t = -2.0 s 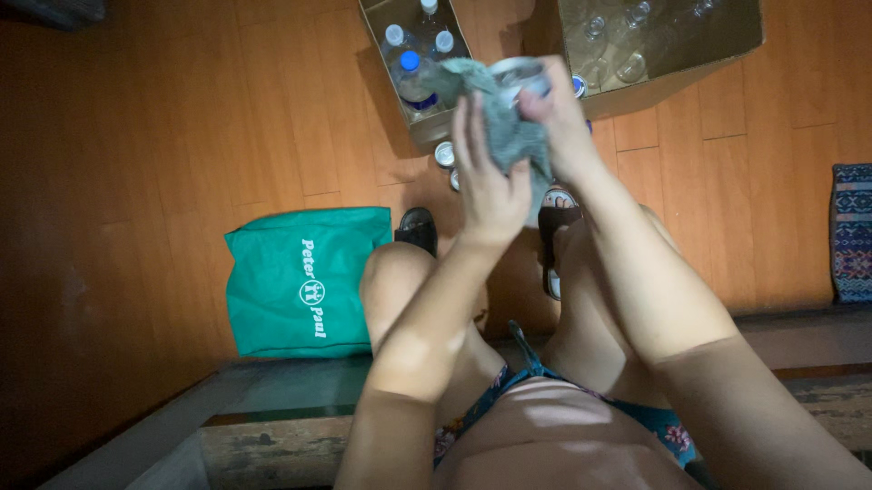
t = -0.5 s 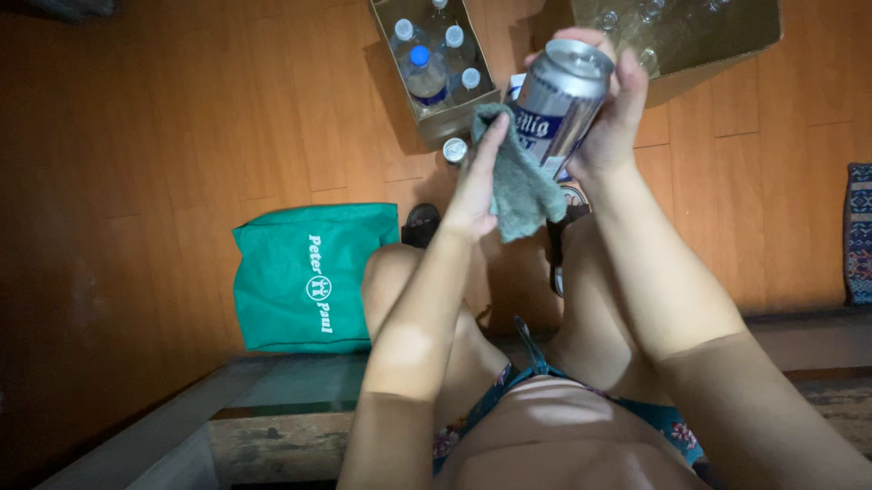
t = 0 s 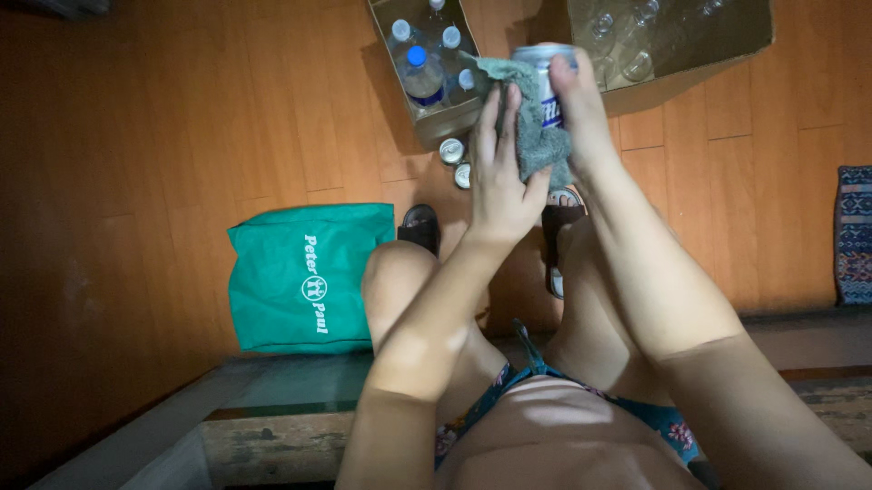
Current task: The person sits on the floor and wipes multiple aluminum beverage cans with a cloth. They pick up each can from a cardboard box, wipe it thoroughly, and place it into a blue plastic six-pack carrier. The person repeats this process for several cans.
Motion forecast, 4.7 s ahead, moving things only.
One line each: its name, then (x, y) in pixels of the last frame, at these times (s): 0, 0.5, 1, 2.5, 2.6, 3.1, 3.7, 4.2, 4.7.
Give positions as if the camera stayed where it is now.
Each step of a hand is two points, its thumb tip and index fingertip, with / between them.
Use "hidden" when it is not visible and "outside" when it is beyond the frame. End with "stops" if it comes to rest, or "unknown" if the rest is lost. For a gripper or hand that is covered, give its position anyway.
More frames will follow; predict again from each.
gray-green cloth: (529, 122) (526, 174) (511, 119) (493, 141) (498, 146) (529, 176) (505, 130) (523, 166) (534, 121)
silver San Mig Light can: (548, 87) (535, 97) (556, 74) (507, 98) (508, 95) (538, 93) (525, 101) (568, 95) (574, 86)
left hand: (546, 160)/(505, 90) (486, 110)/(500, 107) (544, 146)/(494, 98) (499, 129)/(462, 95) (470, 114)/(469, 94) (507, 122)/(532, 121) (520, 143)/(481, 80) (509, 129)/(522, 123) (554, 143)/(513, 104)
right hand: (562, 57)/(543, 50) (559, 75)/(543, 39) (564, 62)/(572, 38) (508, 107)/(511, 86) (502, 107)/(511, 86) (569, 55)/(542, 38) (518, 88)/(518, 95) (645, 47)/(577, 60) (572, 75)/(579, 56)

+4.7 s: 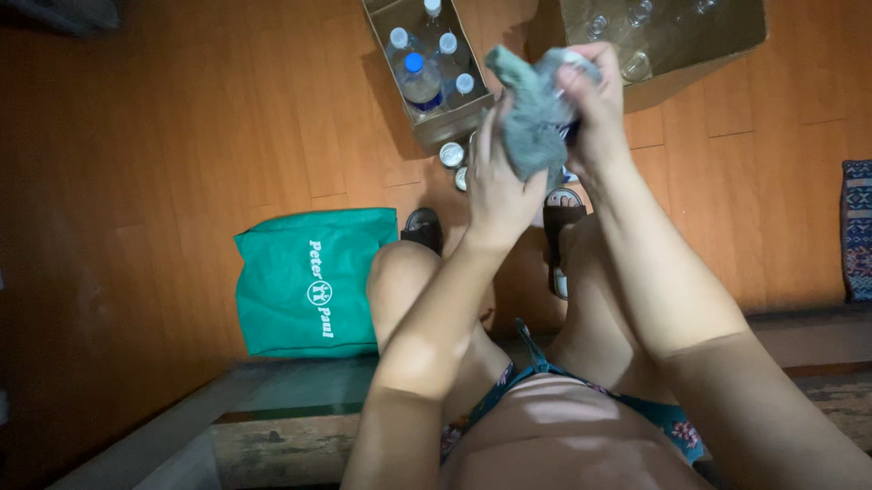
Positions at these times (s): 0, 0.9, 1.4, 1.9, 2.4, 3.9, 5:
gray-green cloth: (529, 120) (484, 139) (535, 113) (505, 177) (518, 117) (506, 147) (502, 149)
silver San Mig Light can: (568, 84) (530, 102) (555, 73) (507, 121) (539, 82) (540, 91) (525, 128)
left hand: (549, 141)/(507, 103) (453, 104)/(465, 89) (557, 164)/(522, 97) (456, 106)/(477, 92) (530, 145)/(489, 98) (526, 128)/(515, 124) (510, 130)/(478, 92)
right hand: (565, 73)/(573, 54) (533, 105)/(549, 63) (589, 48)/(529, 65) (520, 135)/(502, 94) (550, 67)/(547, 55) (566, 84)/(552, 36) (540, 105)/(520, 100)

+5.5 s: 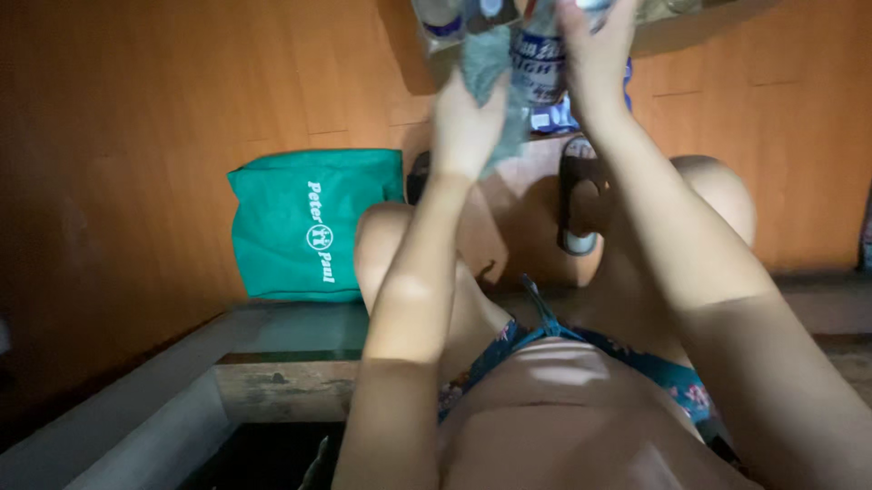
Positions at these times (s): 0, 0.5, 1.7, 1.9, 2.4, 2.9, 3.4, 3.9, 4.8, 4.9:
gray-green cloth: (492, 84) (375, 87) (411, 79) (419, 77) (428, 74) (435, 73) (444, 62) (440, 80) (410, 98) (412, 99)
silver San Mig Light can: (548, 49) hidden (426, 115) stops
blue six-pack carrier: (559, 114) (559, 114) (544, 122) (546, 122) (538, 132) (532, 142) (540, 114) (616, 105) (661, 80) (661, 80)
left hand: (502, 70)/(487, 64) (359, 78)/(357, 68) (382, 66)/(398, 57) (391, 58)/(403, 53) (403, 55)/(413, 53) (416, 57)/(425, 60) (425, 48)/(435, 44) (415, 60)/(429, 59) (383, 79)/(395, 79) (389, 83)/(400, 82)
right hand: outside (438, 145)/(436, 131) (578, 134)/(573, 135) (563, 144)/(558, 148) (537, 143)/(536, 144) (530, 143)/(532, 142) (574, 125)/(578, 124) (651, 79)/(660, 80) (541, 139)/(572, 100) (535, 142)/(569, 105)

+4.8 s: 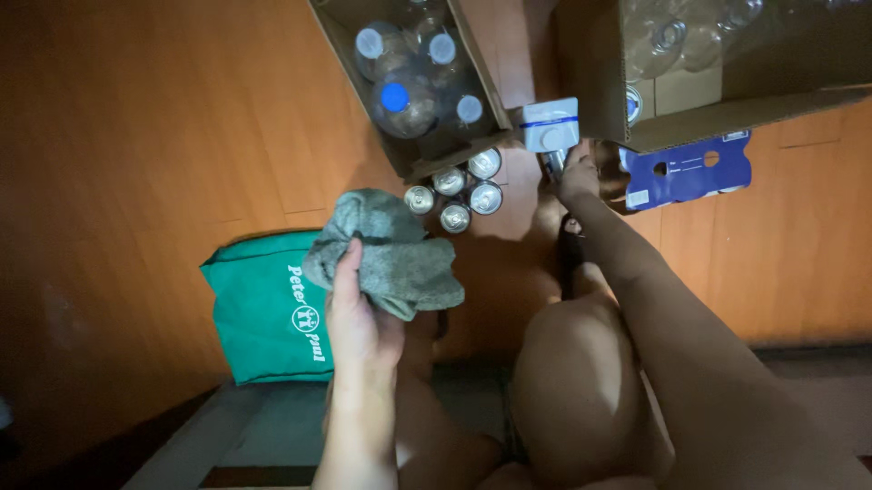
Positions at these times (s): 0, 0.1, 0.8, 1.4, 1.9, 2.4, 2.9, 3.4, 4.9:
gray-green cloth: (386, 255) (388, 255) (396, 294) (560, 298) (567, 329) (454, 346) (476, 290) (483, 343) (471, 314)
silver San Mig Light can: (555, 165) (554, 165) outside outside outside outside outside outside outside
left hand: (349, 244)/(366, 224) (357, 247)/(373, 227) (375, 313)/(389, 268) (569, 337)/(570, 320) (600, 372)/(550, 342) (460, 363)/(397, 274) (510, 298)/(506, 233) (455, 356)/(419, 249) (397, 234)/(448, 194)
right hand: (547, 185)/(582, 140) (541, 190)/(580, 146) (587, 290)/(546, 191) (623, 245)/(558, 186) (677, 198)/(610, 141) (555, 372)/(506, 260) (623, 251)/(577, 164) (590, 374)/(530, 245) (506, 322)/(504, 264)

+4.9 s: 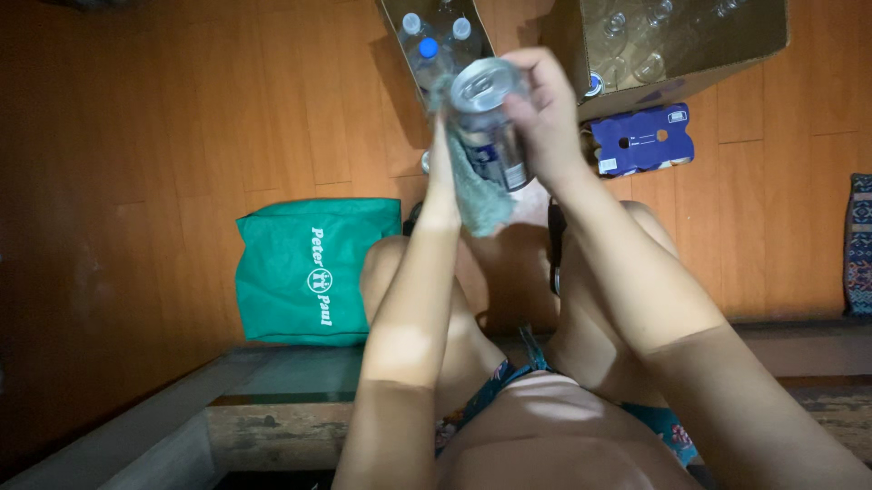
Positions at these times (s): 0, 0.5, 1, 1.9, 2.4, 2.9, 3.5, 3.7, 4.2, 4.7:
gray-green cloth: (478, 184) (490, 110) (465, 150) (487, 122) (522, 119) (501, 144) (504, 146) (499, 138) (561, 124) (530, 121)
silver San Mig Light can: (490, 122) (528, 56) (481, 109) (513, 99) (543, 61) (554, 87) (572, 83) (539, 68) (587, 51) (579, 64)
left hand: (437, 100)/(471, 90) (523, 123)/(487, 96) (430, 121)/(440, 98) (522, 144)/(467, 90) (552, 151)/(507, 90) (508, 140)/(504, 116) (524, 142)/(524, 125) (541, 137)/(517, 114) (553, 179)/(568, 131) (529, 163)/(529, 122)
right hand: (508, 87)/(508, 68) (557, 41)/(544, 25) (482, 131)/(487, 64) (505, 123)/(504, 82) (550, 61)/(528, 50) (596, 59)/(559, 38) (644, 51)/(565, 34) (564, 38)/(565, 12) (645, 10)/(573, 27) (633, 17)/(584, 29)

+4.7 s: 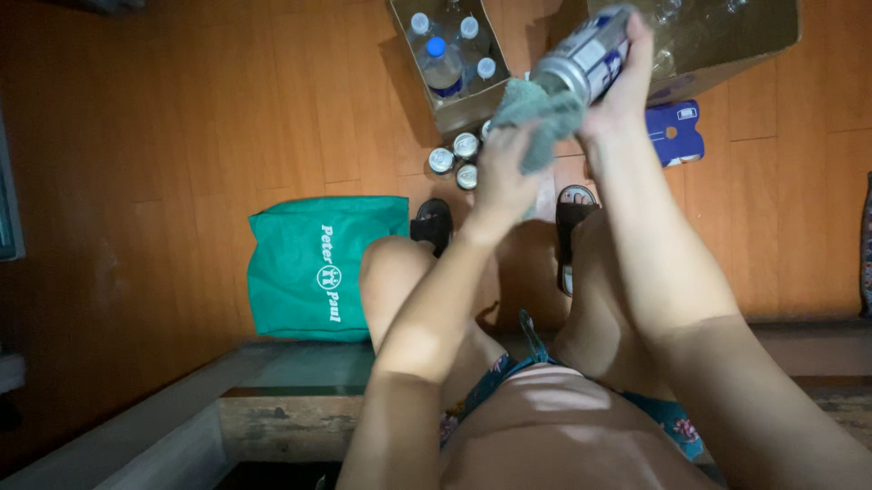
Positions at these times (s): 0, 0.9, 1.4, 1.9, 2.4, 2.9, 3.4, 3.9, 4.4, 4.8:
gray-green cloth: (535, 117) (536, 119) (526, 108) (517, 154) (520, 92) (521, 156) (505, 123) (534, 170) (543, 187) (494, 100)
silver San Mig Light can: (586, 60) (564, 54) (544, 54) (552, 92) (540, 50) (556, 80) (540, 71) (550, 65) (535, 91) (541, 88)
left hand: (535, 159)/(535, 118) (584, 167)/(547, 115) (573, 156)/(528, 109) (497, 105)/(525, 93) (563, 137)/(515, 79) (491, 102)/(512, 104) (521, 118)/(503, 100) (509, 106)/(545, 107) (504, 107)/(535, 106) (500, 117)/(518, 101)
right hand: (640, 12)/(591, 24) (561, 48)/(584, 36) (550, 56)/(557, 49) (607, 26)/(563, 20) (549, 49)/(540, 38) (616, 43)/(568, 19) (520, 85)/(539, 39) (512, 92)/(571, 23) (507, 111)/(553, 58) (518, 97)/(554, 61)

